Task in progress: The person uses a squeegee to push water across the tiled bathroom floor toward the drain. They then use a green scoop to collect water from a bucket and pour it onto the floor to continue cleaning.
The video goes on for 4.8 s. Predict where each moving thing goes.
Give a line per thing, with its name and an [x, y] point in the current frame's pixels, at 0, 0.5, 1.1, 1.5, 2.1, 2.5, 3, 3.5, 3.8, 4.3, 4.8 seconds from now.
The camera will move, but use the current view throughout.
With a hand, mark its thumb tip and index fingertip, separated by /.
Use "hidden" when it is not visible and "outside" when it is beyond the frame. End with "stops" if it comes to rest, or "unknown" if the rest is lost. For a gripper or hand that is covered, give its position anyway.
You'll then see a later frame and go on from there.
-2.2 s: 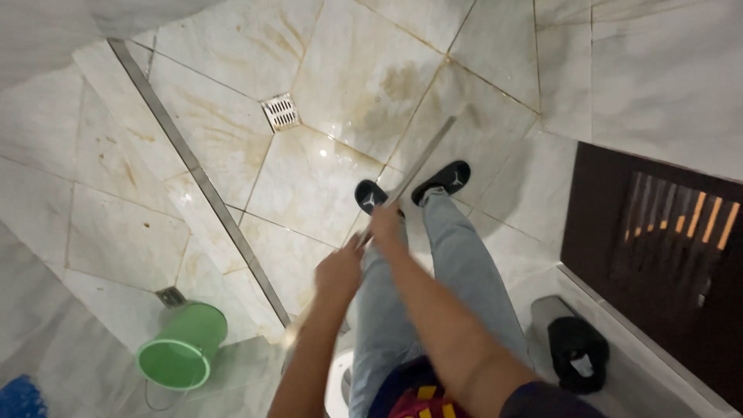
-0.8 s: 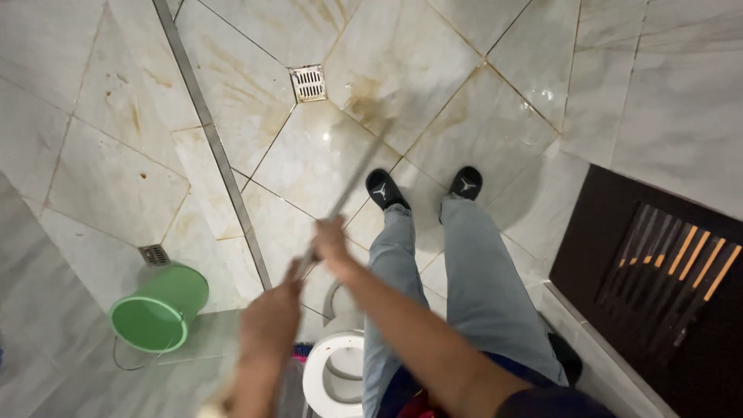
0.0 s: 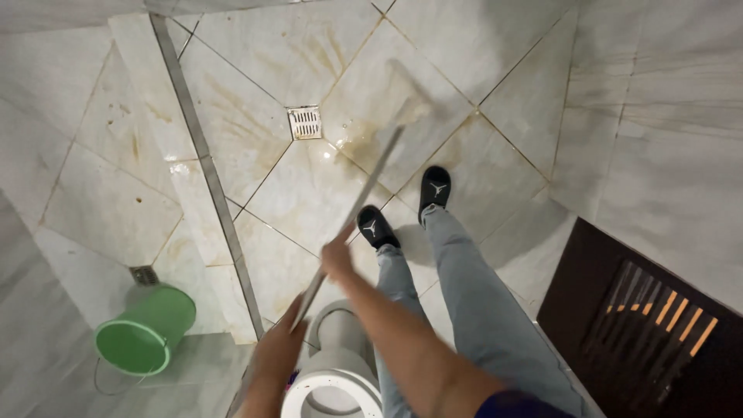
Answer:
long-handled floor squeegee: [358, 207] [466, 153] [368, 204] [419, 157] [319, 243] [300, 187] [299, 216] [280, 216] [292, 247] [248, 197] [321, 242]
left hand: [305, 323]/[300, 295] [420, 245]/[421, 223] [330, 342]/[324, 311] [382, 264]/[378, 239] [311, 372]/[303, 346] [299, 290]/[290, 266] [305, 346]/[293, 321] [287, 330]/[277, 304] [302, 374]/[295, 350] [283, 280]/[277, 263] [355, 345]/[344, 324]
right hand: [331, 245]/[360, 223] [437, 171]/[463, 158] [338, 257]/[355, 228] [389, 200]/[417, 175] [311, 301]/[326, 276] [310, 217]/[323, 194] [311, 268]/[320, 241] [300, 264]/[304, 237] [308, 304]/[307, 277] [272, 246]/[273, 216] [348, 298]/[351, 269]

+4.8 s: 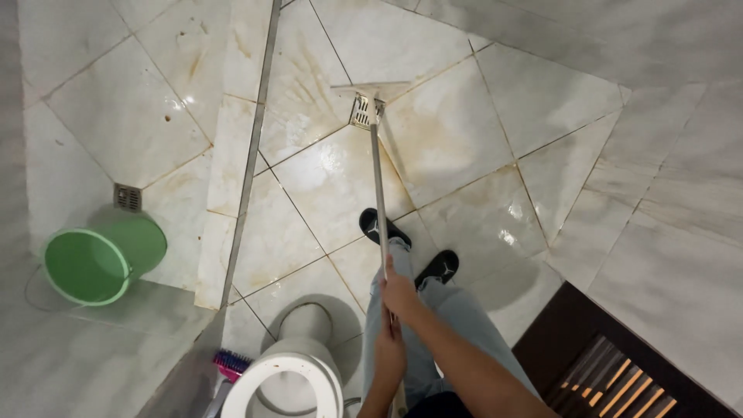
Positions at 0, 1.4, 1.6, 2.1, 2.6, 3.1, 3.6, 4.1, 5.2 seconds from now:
long-handled floor squeegee: [382, 215] [471, 268] [511, 285] [489, 265] [522, 304] [507, 271] [454, 274] [467, 311] [461, 317]
left hand: [396, 322]/[385, 299] [496, 297]/[476, 283] [555, 338]/[536, 317] [517, 295]/[496, 280] [559, 348]/[533, 321] [544, 318]/[521, 291] [497, 309]/[474, 292] [511, 340]/[500, 336] [480, 328]/[475, 328]
right hand: [383, 280]/[392, 253] [514, 328]/[511, 313] [555, 346]/[547, 328] [513, 309]/[512, 292] [550, 365]/[551, 333] [538, 323]/[535, 301] [501, 330]/[492, 304] [525, 384]/[519, 362] [514, 406]/[504, 372]

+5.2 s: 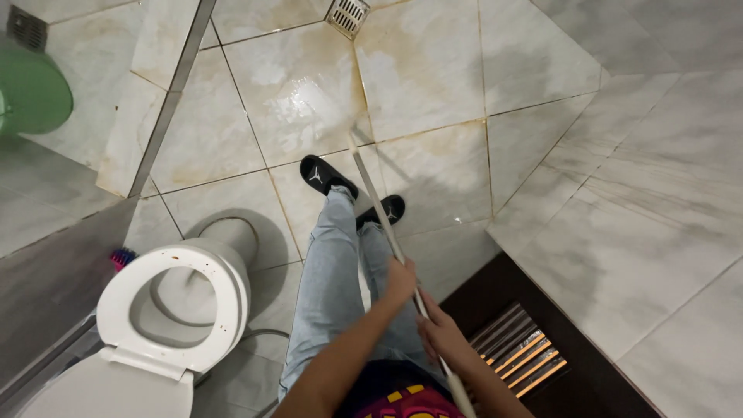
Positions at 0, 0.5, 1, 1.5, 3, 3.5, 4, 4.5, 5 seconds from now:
long-handled floor squeegee: [390, 236] [378, 208] [361, 169] [377, 234] [378, 146] [406, 208] [398, 149] [379, 139] [377, 216]
left hand: [407, 258]/[402, 259] [397, 235]/[394, 239] [369, 180]/[359, 177] [386, 239]/[388, 238] [391, 155]/[377, 148] [413, 219]/[402, 210] [409, 180]/[401, 168] [387, 158]/[384, 146] [391, 232]/[391, 232]
right hand: [418, 319]/[418, 288] [422, 310]/[410, 287] [388, 250]/[381, 250] [411, 310]/[400, 288] [396, 218]/[397, 230] [415, 292]/[414, 269] [410, 259]/[407, 239] [393, 230]/[391, 227] [433, 340]/[419, 317]

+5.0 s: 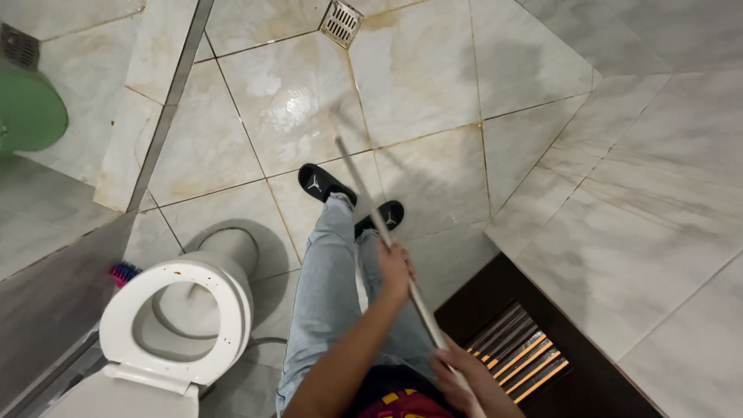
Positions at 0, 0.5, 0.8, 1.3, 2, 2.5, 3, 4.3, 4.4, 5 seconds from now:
long-handled floor squeegee: [381, 226] [374, 172] [387, 240] [369, 160] [413, 180] [433, 242] [442, 192] [417, 172] [417, 185] [400, 166]
left hand: [394, 241]/[394, 241] [382, 182]/[376, 172] [398, 253]/[393, 243] [381, 173]/[371, 160] [424, 201]/[427, 206] [452, 271]/[454, 274] [459, 231]/[461, 242] [441, 202]/[445, 206] [446, 236]/[448, 239] [416, 187]/[421, 197]
right hand: [441, 351]/[426, 327] [420, 286]/[430, 311] [448, 355]/[436, 344] [417, 277]/[407, 274] [451, 289]/[455, 303] [476, 341]/[467, 336] [478, 314]/[467, 288] [459, 275]/[465, 285] [466, 313]/[460, 304] [437, 257]/[447, 281]

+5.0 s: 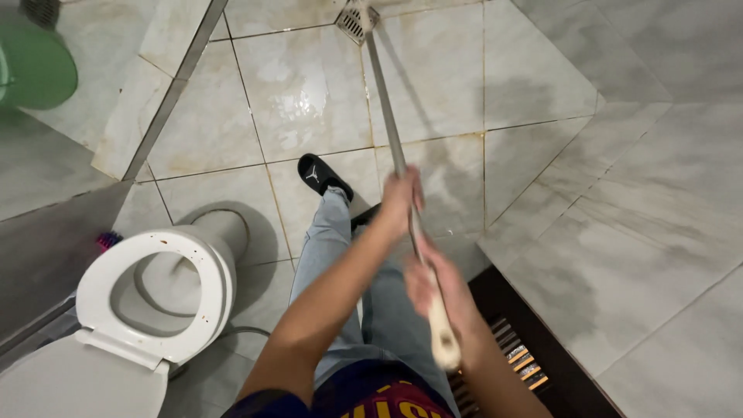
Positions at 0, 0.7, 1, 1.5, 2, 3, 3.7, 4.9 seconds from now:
long-handled floor squeegee: [395, 145] [411, 170] [415, 243] [402, 200] [313, 267] [350, 252] [349, 276] [371, 286]
left hand: [410, 172]/[413, 183] [424, 194]/[425, 201] [431, 267]/[433, 271] [416, 223]/[420, 230] [345, 265]/[353, 268] [400, 247]/[404, 246] [387, 254]/[394, 253] [436, 254]/[415, 255]
right hand: [421, 234]/[428, 258] [439, 270]/[444, 291] [451, 342]/[439, 323] [431, 310]/[428, 296] [382, 333]/[370, 317] [428, 310]/[439, 325] [415, 303]/[399, 290] [420, 354]/[417, 332]

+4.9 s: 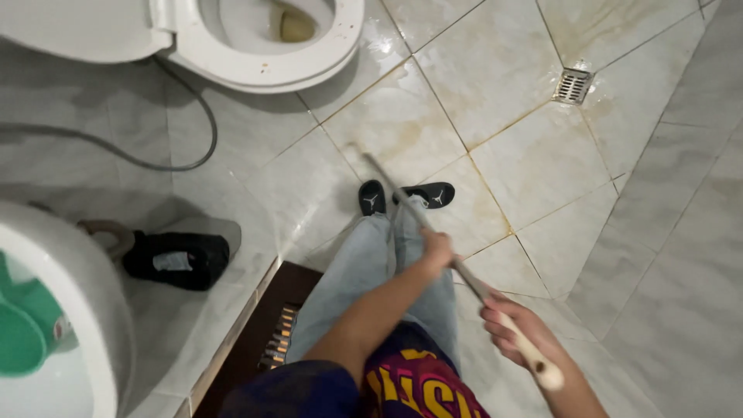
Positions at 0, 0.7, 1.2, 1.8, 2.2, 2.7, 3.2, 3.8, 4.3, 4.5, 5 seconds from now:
long-handled floor squeegee: [419, 219] [328, 203] [399, 214] [451, 171] [498, 179] [493, 196] [488, 192] [582, 187] [428, 199] [447, 184] [553, 189]
left hand: [452, 255]/[431, 238] [346, 196]/[342, 199] [417, 217]/[418, 215] [453, 182]/[466, 180] [503, 196]/[507, 191] [496, 206]/[514, 199] [509, 201]/[488, 196] [605, 207]/[567, 195] [441, 207]/[415, 205] [454, 196]/[436, 192] [566, 233]/[549, 205]
right hand: [481, 300]/[473, 285] [388, 249]/[378, 250] [452, 296]/[441, 298] [545, 239]/[556, 247] [605, 265]/[624, 276] [625, 244]/[640, 247] [607, 256]/[625, 268] [716, 277]/[735, 288] [529, 258]/[523, 257] [540, 255]/[524, 244] [643, 294]/[631, 280]

